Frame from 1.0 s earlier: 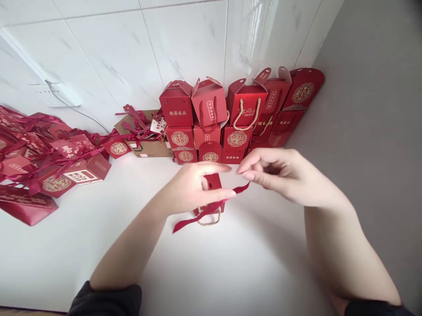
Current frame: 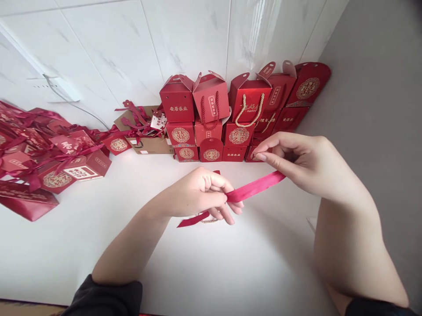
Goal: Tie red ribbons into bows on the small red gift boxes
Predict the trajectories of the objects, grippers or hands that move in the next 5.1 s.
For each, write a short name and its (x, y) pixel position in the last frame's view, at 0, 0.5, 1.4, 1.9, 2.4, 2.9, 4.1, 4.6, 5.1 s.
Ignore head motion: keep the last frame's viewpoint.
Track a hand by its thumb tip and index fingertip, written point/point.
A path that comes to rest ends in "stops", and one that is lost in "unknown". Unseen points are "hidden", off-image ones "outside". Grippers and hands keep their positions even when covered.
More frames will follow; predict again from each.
red satin ribbon: (254, 188) (265, 180) (259, 189) (238, 191) (240, 191) (240, 191) (234, 189) (259, 187) (260, 184)
left hand: (226, 203)/(240, 212) (215, 204)/(229, 216) (208, 182)/(205, 194) (204, 191)/(202, 186) (209, 188)/(208, 184) (212, 186)/(210, 184) (209, 193)/(201, 181) (183, 180)/(188, 168) (191, 181)/(190, 180)
right hand: (260, 157)/(258, 157) (292, 141)/(287, 140) (280, 144)/(279, 146) (226, 175)/(220, 164) (234, 172)/(228, 166) (231, 169)/(227, 164) (216, 172)/(210, 179) (202, 185)/(206, 197) (204, 182)/(207, 194)

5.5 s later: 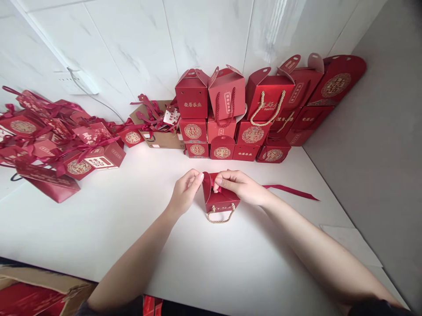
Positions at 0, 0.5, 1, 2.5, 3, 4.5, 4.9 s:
red satin ribbon: (273, 186) (271, 187) (202, 183) (205, 183) (218, 159) (215, 125) (217, 124)
left hand: (203, 174)/(201, 185) (208, 179)/(205, 188) (160, 176)/(159, 183) (196, 171)/(186, 183) (213, 142)/(218, 157) (213, 120)/(206, 129) (217, 122)/(206, 131)
right hand: (215, 179)/(217, 192) (212, 185)/(218, 196) (229, 174)/(228, 178) (237, 178)/(249, 188) (230, 143)/(243, 151) (224, 130)/(226, 134) (226, 130)/(226, 132)

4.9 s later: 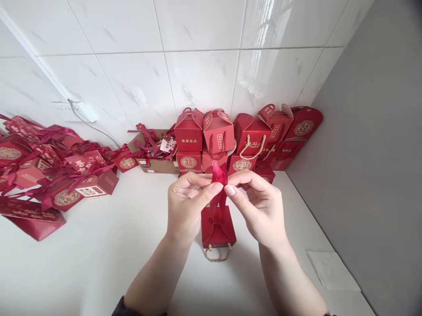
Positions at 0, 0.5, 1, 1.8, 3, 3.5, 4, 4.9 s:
red satin ribbon: (219, 183) (227, 188) (235, 188) (238, 197) (245, 188) (244, 189) (238, 191) (236, 192)
small red gift box with gold rope handle: (218, 228) (218, 228) (218, 228) (221, 230) (224, 233) (233, 229) (226, 225) (224, 232)
left hand: (220, 184)/(210, 186) (228, 190)/(220, 189) (235, 189)/(234, 184) (232, 237)/(233, 215) (229, 231)/(228, 227) (238, 225)/(237, 224) (226, 223)/(228, 221) (225, 226)/(226, 223)
right hand: (226, 188)/(226, 190) (233, 187)/(232, 187) (243, 179)/(241, 185) (249, 183)/(253, 191) (257, 171)/(259, 178) (248, 173)/(252, 184) (245, 176)/(251, 187) (245, 173)/(249, 181)

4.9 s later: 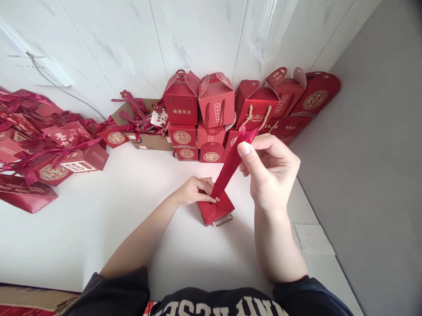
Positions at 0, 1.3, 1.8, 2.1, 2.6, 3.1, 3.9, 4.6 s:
red satin ribbon: (229, 168) (217, 189) (219, 189) (221, 193) (205, 191) (205, 188) (225, 178) (225, 156)
small red gift box with gold rope handle: (215, 208) (212, 210) (214, 210) (212, 212) (204, 214) (205, 208) (215, 210) (215, 210)
left hand: (217, 202)/(218, 199) (219, 203)/(215, 202) (218, 201)/(218, 201) (219, 198)/(220, 200) (212, 200)/(213, 202) (212, 198)/(207, 202) (220, 182)/(223, 169) (235, 131)/(221, 121)
right hand: (241, 146)/(245, 156) (226, 207)/(218, 199) (225, 192)/(225, 194) (225, 197)/(224, 198) (202, 200)/(199, 201) (201, 201)/(201, 202) (236, 170)/(241, 158) (223, 163)/(221, 154)

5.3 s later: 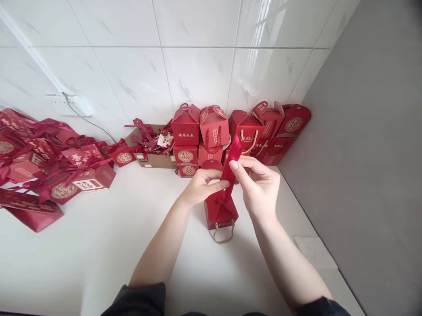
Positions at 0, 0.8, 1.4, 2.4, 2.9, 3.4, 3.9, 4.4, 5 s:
red satin ribbon: (229, 172) (229, 168) (229, 178) (236, 169) (239, 169) (242, 169) (229, 186) (230, 197) (233, 198)
small red gift box with gold rope handle: (221, 211) (221, 211) (229, 217) (223, 203) (224, 205) (228, 207) (225, 213) stops
left hand: (228, 183)/(233, 183) (226, 179)/(226, 178) (225, 216)/(231, 215) (228, 207)/(226, 197) (228, 204)/(230, 200) (230, 205)/(232, 204) (227, 206)/(228, 204) (229, 208)/(228, 207) (232, 204)/(231, 205)
right hand: (233, 164)/(231, 165) (229, 171)/(229, 175) (228, 173)/(229, 177) (240, 165)/(241, 170) (241, 163)/(242, 168) (243, 171)/(246, 179) (238, 176)/(234, 177) (237, 200)/(232, 202) (239, 198)/(239, 199)

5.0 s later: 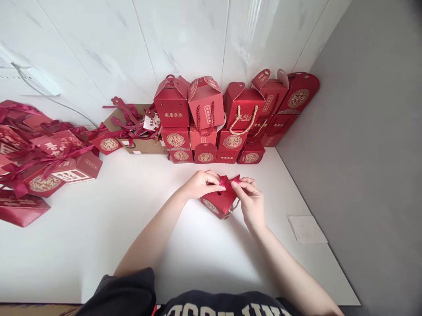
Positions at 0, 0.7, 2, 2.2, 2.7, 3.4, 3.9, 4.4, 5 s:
red satin ribbon: (227, 183) (206, 193) (217, 199) (214, 202) (211, 206) (212, 212) (223, 209) (218, 201) (214, 197)
small red gift box with gold rope handle: (220, 201) (221, 198) (218, 211) (215, 217) (212, 220) (210, 218) (219, 215) (217, 197) (216, 194)
left hand: (225, 190)/(225, 190) (216, 189)/(214, 194) (220, 199)/(214, 205) (218, 201)/(208, 209) (213, 215)/(203, 214) (215, 212)/(217, 212) (215, 203)/(218, 204) (218, 188)/(219, 188) (214, 184)/(216, 185)
right hand: (233, 184)/(232, 185) (190, 210)/(188, 216) (223, 192)/(230, 196) (221, 197)/(227, 198) (220, 203)/(225, 206) (223, 225)/(221, 231) (224, 197)/(218, 197) (226, 188)/(223, 190) (231, 183)/(226, 181)

